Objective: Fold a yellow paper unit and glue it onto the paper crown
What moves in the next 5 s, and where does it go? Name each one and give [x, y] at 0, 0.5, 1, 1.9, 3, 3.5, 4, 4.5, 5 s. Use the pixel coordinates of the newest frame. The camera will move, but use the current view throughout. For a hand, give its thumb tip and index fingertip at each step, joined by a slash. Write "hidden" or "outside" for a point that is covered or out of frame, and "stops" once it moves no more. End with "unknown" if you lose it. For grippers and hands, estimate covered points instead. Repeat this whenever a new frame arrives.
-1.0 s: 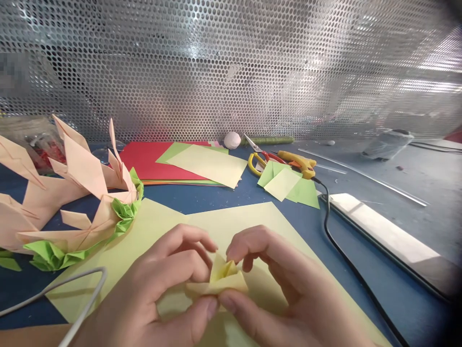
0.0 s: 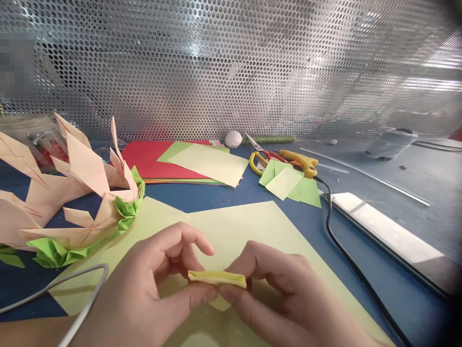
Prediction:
small folded yellow paper unit: [217, 280] [223, 269] [224, 288] [219, 279] [214, 274] [216, 285] [226, 294] [215, 259] [214, 275]
left hand: [217, 279]/[204, 262] [217, 264]/[212, 269] [223, 276]/[221, 277] [225, 275]/[213, 284] [222, 253]/[213, 276] [217, 266]/[204, 300] unknown
right hand: [222, 285]/[231, 302] [227, 267]/[220, 282] [231, 265]/[213, 283] [240, 274]/[228, 283] [234, 273]/[219, 286] [230, 274]/[239, 282] [227, 271]/[234, 251] [218, 307]/[219, 289] [220, 309]/[210, 322]

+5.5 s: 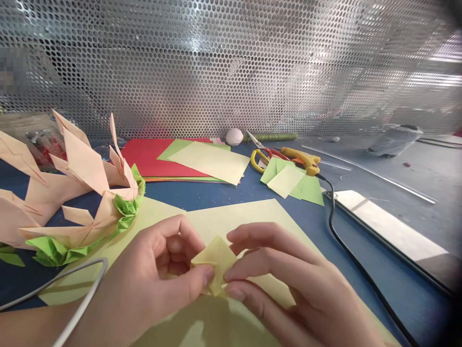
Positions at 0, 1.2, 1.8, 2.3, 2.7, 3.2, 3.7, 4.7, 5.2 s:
small folded yellow paper unit: [215, 265] [211, 272] [215, 269] [217, 268] [214, 270] [216, 273] [218, 264] [219, 253] [220, 257]
left hand: [221, 276]/[198, 266] [221, 276]/[215, 256] [223, 285]/[210, 267] [220, 264]/[209, 245] [218, 254]/[209, 238] [220, 275]/[215, 274] [216, 282]/[223, 278] [222, 267]/[224, 251] [242, 282]/[240, 251]
right hand: [233, 285]/[228, 294] [227, 287]/[217, 296] [238, 281]/[222, 293] [235, 272]/[224, 280] [232, 277]/[228, 283] [231, 274]/[224, 293] [235, 272]/[226, 287] [238, 270]/[225, 268] [235, 274]/[230, 288]

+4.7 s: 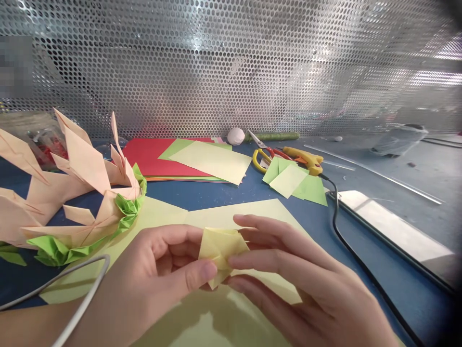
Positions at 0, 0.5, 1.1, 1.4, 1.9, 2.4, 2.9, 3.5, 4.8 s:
small folded yellow paper unit: [222, 254] [223, 258] [227, 266] [227, 265] [227, 264] [220, 261] [216, 264] [212, 264] [218, 275]
left hand: [225, 267]/[227, 251] [246, 283]/[244, 251] [233, 279]/[245, 270] [232, 268]/[244, 255] [228, 263]/[228, 276] [229, 275]/[232, 245] [224, 267]/[238, 244] [215, 273]/[229, 252] [234, 290]/[232, 299]
right hand: [241, 271]/[228, 269] [237, 275]/[232, 289] [228, 271]/[239, 262] [236, 274]/[234, 257] [232, 273]/[225, 244] [255, 283]/[226, 259] [258, 277]/[226, 279] [235, 279]/[222, 283] [244, 273]/[240, 285]

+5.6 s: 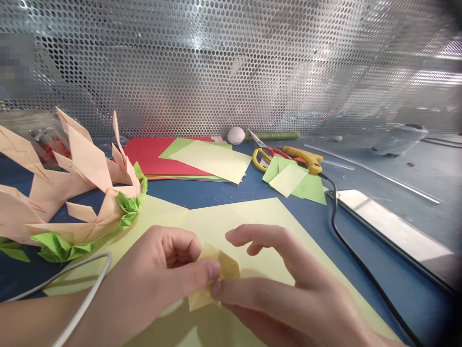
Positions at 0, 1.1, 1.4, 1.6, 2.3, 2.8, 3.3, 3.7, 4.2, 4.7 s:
small folded yellow paper unit: [214, 276] [225, 273] [221, 267] [220, 260] [221, 266] [227, 290] [221, 277] [222, 279] [227, 277] [220, 275]
left hand: [224, 259]/[194, 283] [233, 282]/[215, 307] [234, 290]/[230, 301] [225, 267]/[217, 250] [210, 271]/[222, 272] [220, 287]/[215, 307] [219, 283]/[227, 280] [226, 261]/[231, 269] [231, 264]/[239, 265] [222, 251]/[233, 257]
right hand: [242, 290]/[215, 302] [248, 278]/[246, 288] [233, 269]/[239, 282] [230, 267]/[225, 281] [250, 294]/[210, 258] [242, 292]/[235, 317] [236, 278]/[233, 276] [243, 272]/[226, 262] [238, 262]/[233, 274] [249, 272]/[221, 278]

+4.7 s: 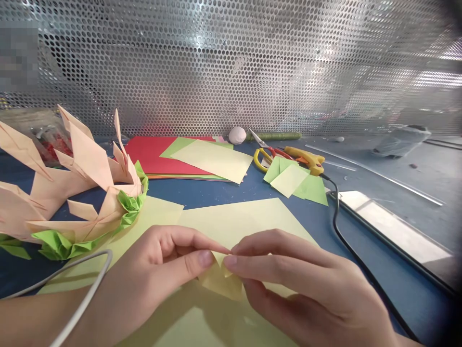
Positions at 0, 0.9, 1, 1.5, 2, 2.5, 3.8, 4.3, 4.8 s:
small folded yellow paper unit: [221, 275] [219, 281] [219, 285] [221, 290] [219, 298] [215, 286] [219, 263] [223, 257] [223, 259]
left hand: [224, 250]/[234, 256] [231, 263]/[227, 275] [230, 262]/[227, 275] [224, 270]/[229, 283] [223, 278]/[231, 291] [234, 296]/[235, 285] [220, 256]/[208, 258] [221, 259]/[232, 254] [229, 273]/[235, 253]
right hand: [250, 271]/[222, 278] [248, 278]/[217, 281] [247, 280]/[217, 292] [224, 279]/[243, 300] [219, 291]/[243, 310] [240, 286]/[250, 322] [237, 272]/[220, 291] [231, 264]/[225, 284] [229, 265]/[236, 287]

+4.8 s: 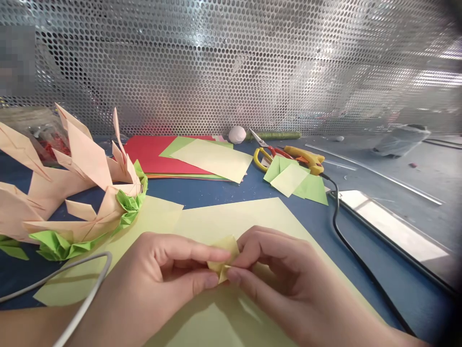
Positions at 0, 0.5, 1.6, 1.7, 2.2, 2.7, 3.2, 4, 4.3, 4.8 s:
small folded yellow paper unit: [223, 259] [225, 262] [222, 256] [223, 253] [219, 261] [220, 279] [219, 299] [217, 290] [218, 274] [221, 272]
left hand: [229, 273]/[235, 253] [219, 280]/[233, 270] [213, 270]/[228, 254] [218, 273]/[228, 253] [222, 261]/[222, 231] [225, 272]/[209, 253] [222, 289]/[211, 257] [225, 272]/[211, 238] [225, 282]/[218, 239] [227, 285]/[230, 263]
right hand: [230, 265]/[237, 288] [229, 269]/[247, 274] [232, 258]/[234, 269] [234, 255]/[234, 267] [231, 280]/[217, 284] [218, 299]/[233, 268] [235, 299]/[276, 332] [230, 308]/[222, 325] [231, 294]/[227, 308] [231, 282]/[236, 279]

